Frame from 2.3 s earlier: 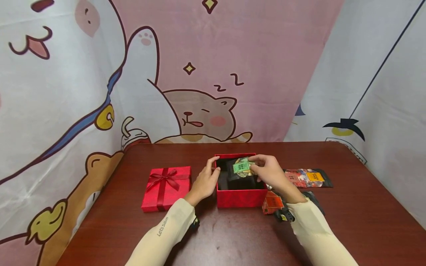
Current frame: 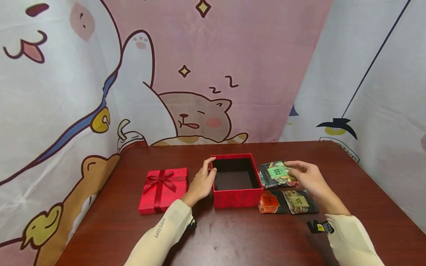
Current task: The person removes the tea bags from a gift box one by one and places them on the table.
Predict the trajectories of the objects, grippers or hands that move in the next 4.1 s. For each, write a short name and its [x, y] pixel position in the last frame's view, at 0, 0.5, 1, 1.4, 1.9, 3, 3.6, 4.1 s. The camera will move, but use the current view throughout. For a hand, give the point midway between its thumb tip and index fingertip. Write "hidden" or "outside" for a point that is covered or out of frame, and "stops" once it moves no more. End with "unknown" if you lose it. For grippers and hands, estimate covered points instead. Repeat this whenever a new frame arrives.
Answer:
black tea bag with green label: [276, 174] [285, 177] [294, 181] [302, 184] [312, 188] [329, 194] [330, 197] [327, 197]
right hand: [293, 166] [300, 170] [309, 174] [318, 178] [329, 182] [348, 188] stops

